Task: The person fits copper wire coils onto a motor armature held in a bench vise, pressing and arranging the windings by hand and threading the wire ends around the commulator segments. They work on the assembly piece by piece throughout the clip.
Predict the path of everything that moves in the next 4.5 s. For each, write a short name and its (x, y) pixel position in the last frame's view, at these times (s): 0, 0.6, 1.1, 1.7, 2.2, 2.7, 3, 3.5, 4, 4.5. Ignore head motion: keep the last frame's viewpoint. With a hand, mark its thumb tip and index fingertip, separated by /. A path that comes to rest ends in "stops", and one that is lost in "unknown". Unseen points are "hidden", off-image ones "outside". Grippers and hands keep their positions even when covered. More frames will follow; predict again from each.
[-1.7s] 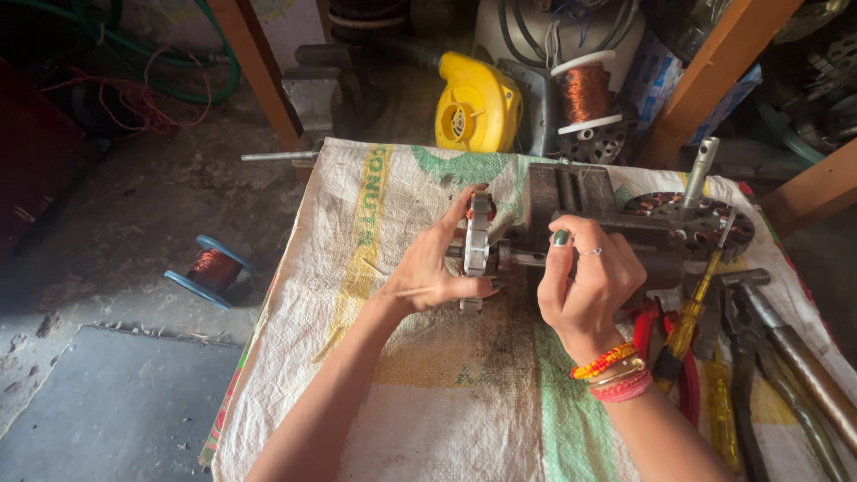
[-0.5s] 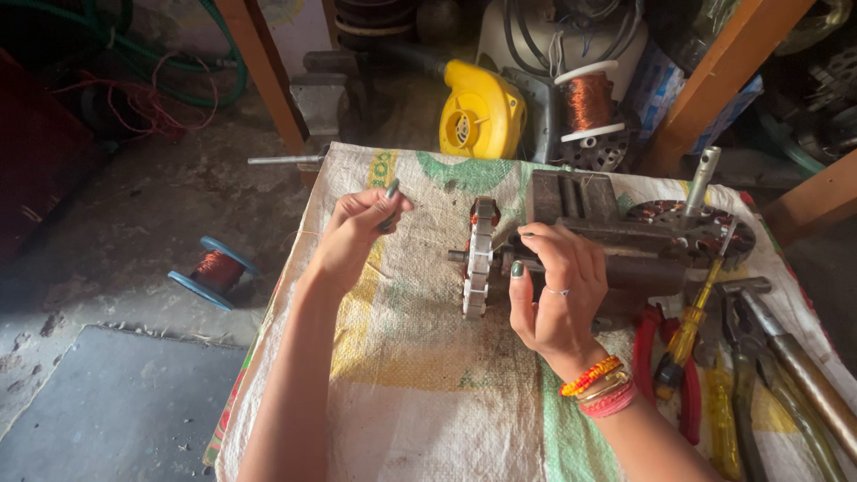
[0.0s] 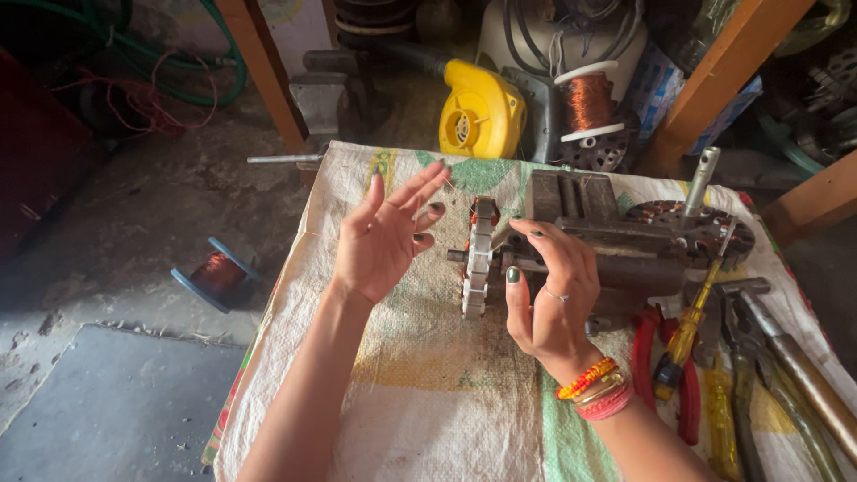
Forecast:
thin copper wire strand: (445, 208) (450, 228) (459, 215) (462, 246) (459, 250) (468, 255) (462, 269) (476, 276) stops
left hand: (374, 174)/(438, 164) (453, 239)/(445, 222) (445, 227)/(461, 197) (440, 259)/(458, 246) (425, 244)/(450, 245) (428, 249)/(454, 251) (432, 253)/(438, 234) (462, 249)/(472, 232) (432, 271)/(441, 267) (462, 245)/(468, 234)
right hand: (514, 269)/(531, 230) (514, 268)/(531, 232) (512, 266)/(528, 231) (512, 267)/(529, 232) (505, 279)/(520, 256) (470, 307)/(491, 252) (473, 312)/(485, 280) (503, 287)/(510, 273) (510, 272)/(533, 248) (501, 274)/(519, 268)

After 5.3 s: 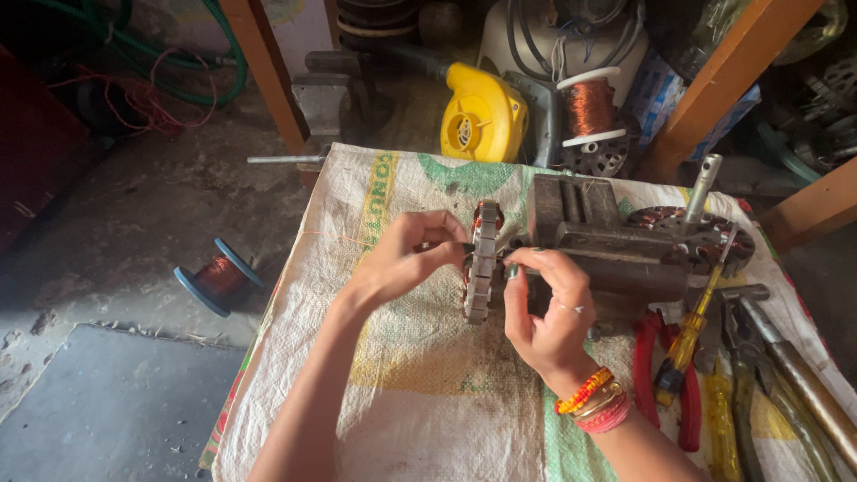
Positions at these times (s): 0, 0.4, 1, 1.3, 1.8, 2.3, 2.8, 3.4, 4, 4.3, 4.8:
thin copper wire strand: (485, 257) (478, 233) (474, 226) (471, 226) (450, 232) (452, 250) (440, 260) (467, 272) (471, 274) (459, 290) (452, 293)
left hand: (453, 254)/(463, 248) (453, 218)/(455, 219) (450, 216)/(450, 219) (444, 218)/(444, 221) (416, 223)/(406, 247) (419, 243)/(415, 256) (440, 264)/(406, 269) (454, 284)/(428, 274) (451, 266)/(463, 239) (476, 256)/(469, 270) (458, 274)/(468, 273)
right hand: (516, 271)/(542, 252) (523, 255)/(541, 243) (508, 246)/(525, 223) (503, 248)/(523, 224) (513, 263)/(525, 240) (520, 275)/(526, 250) (473, 319)/(463, 267) (481, 293)/(509, 280) (494, 290)/(518, 274) (464, 302)/(476, 292) (452, 313)/(451, 300)

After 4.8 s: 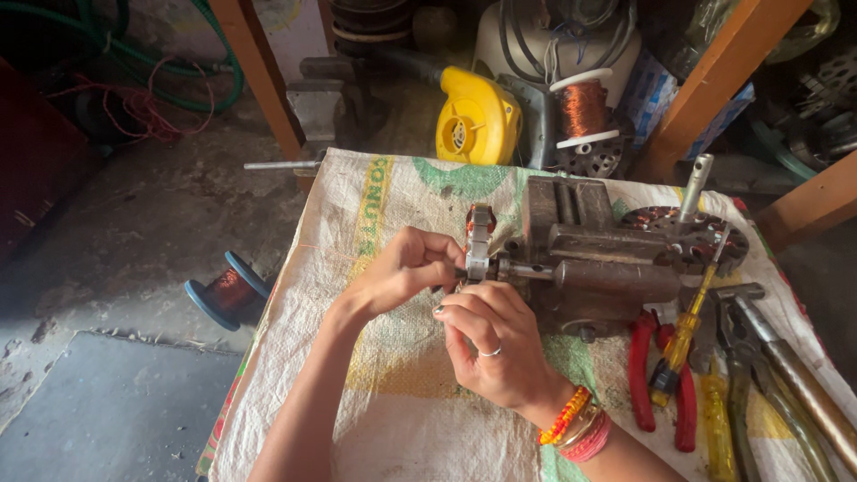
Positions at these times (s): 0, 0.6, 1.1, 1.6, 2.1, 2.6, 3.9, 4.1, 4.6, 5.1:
thin copper wire strand: (446, 297) (454, 303) (476, 274) (478, 271) (481, 261) (485, 241) (454, 242) (456, 255) (427, 261) (415, 269)
left hand: (452, 278)/(463, 276) (451, 258)/(456, 256) (451, 251)/(453, 253) (453, 251)/(457, 253) (450, 256)/(449, 264) (453, 232)/(469, 225) (427, 242)/(418, 260) (436, 252)/(434, 260) (434, 249)/(420, 266) (413, 267)/(390, 289)
right hand: (446, 318)/(444, 306) (456, 314)/(470, 319) (499, 266)/(528, 265) (505, 272)/(532, 262) (513, 260)/(535, 250) (507, 248)/(524, 237) (509, 273)/(524, 248) (509, 281)/(520, 259) (440, 304)/(444, 248) (429, 308)/(417, 255)

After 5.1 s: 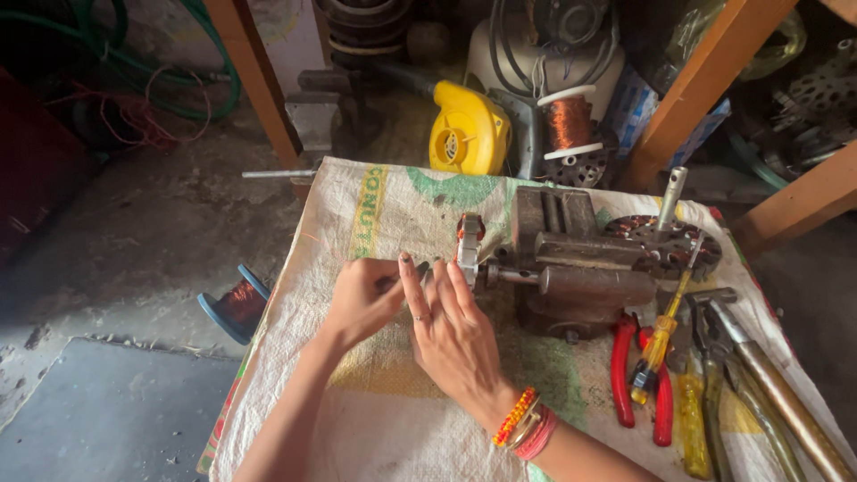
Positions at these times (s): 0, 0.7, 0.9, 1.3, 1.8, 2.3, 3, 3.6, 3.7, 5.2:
thin copper wire strand: (408, 274) (206, 236) (224, 239) (261, 246) (383, 258) (448, 273) (480, 339) (494, 349) (493, 349) (459, 343)
blue spool of copper wire: (238, 303) (240, 287) (238, 269) (282, 250) hidden hidden hidden hidden hidden hidden
left hand: (407, 273)/(383, 294) (151, 196)/(108, 202) outside (289, 192)/(284, 196) (364, 208)/(366, 203) (468, 245)/(461, 231) (455, 242)/(453, 230) (467, 253)/(461, 243) (467, 255)/(459, 245) (470, 226)/(472, 216)
right hand: (422, 313)/(410, 261) (411, 321)/(401, 276) (408, 319)/(402, 277) (413, 321)/(402, 282) (428, 326)/(398, 299) (435, 321)/(418, 302) (486, 277)/(512, 278) (504, 265)/(524, 263) (506, 264)/(523, 262) (496, 277)/(515, 254)

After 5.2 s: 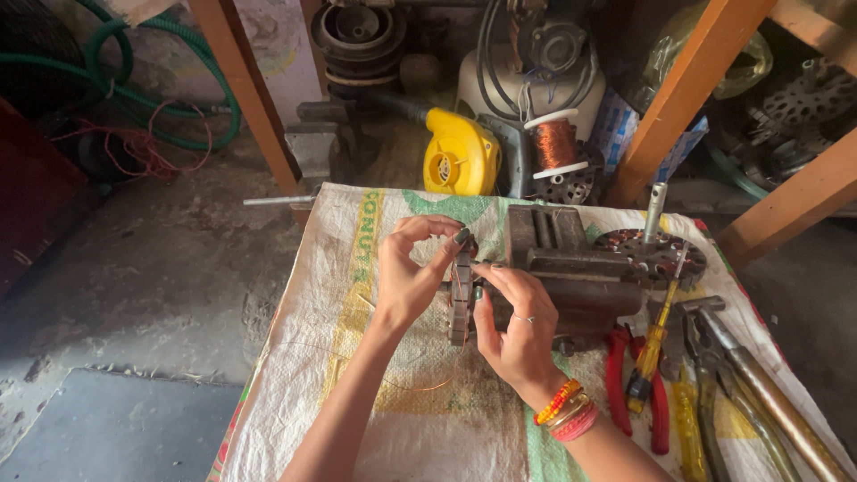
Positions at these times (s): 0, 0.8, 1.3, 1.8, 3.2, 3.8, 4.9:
thin copper wire strand: (449, 361) (453, 278) (456, 266) (456, 269) (445, 286) (436, 284) (434, 391)
left hand: (457, 244)/(458, 234) (449, 253)/(452, 246) (450, 245)/(450, 233) (437, 258)/(437, 255) (435, 284)/(437, 279) (426, 288)/(438, 280) (426, 277)/(431, 255)
right hand: (482, 293)/(499, 269) (488, 289)/(495, 269) (491, 291)/(494, 266) (490, 293)/(493, 265) (448, 291)/(469, 234) (427, 334)/(396, 314) (455, 293)/(456, 268)

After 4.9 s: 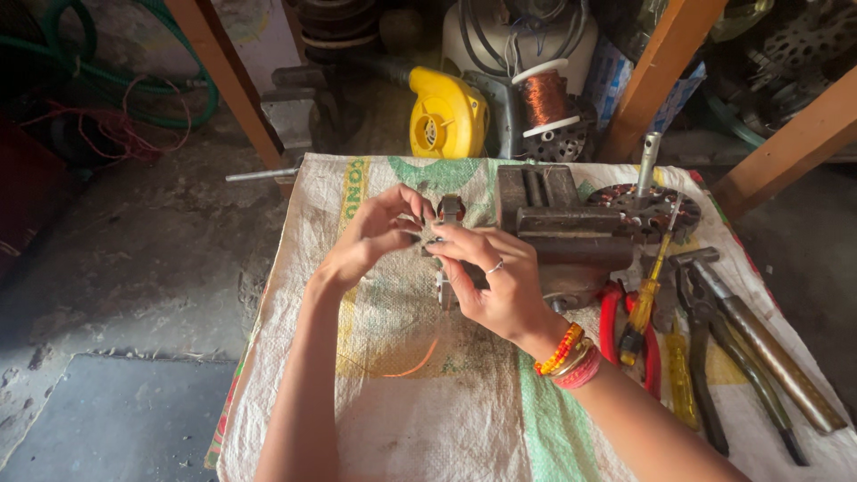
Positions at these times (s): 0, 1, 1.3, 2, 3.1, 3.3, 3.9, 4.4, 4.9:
thin copper wire strand: (428, 355) (453, 234) (457, 239) (457, 271) (446, 259) (450, 239) (446, 227) (449, 232) (430, 246)
left hand: (415, 241)/(419, 218) (430, 212)/(432, 211) (444, 235)/(437, 215) (452, 229)/(452, 203) (453, 215)/(455, 205) (452, 214)/(455, 207) (432, 208)/(437, 220) (424, 221)/(428, 238) (430, 261)/(432, 257)
right hand: (445, 255)/(443, 228) (479, 239)/(498, 232) (483, 222)/(508, 209) (457, 203)/(455, 162) (473, 232)/(466, 179) (471, 232)/(462, 181) (470, 232)/(464, 184) (470, 228)/(464, 184) (443, 243)/(413, 238)

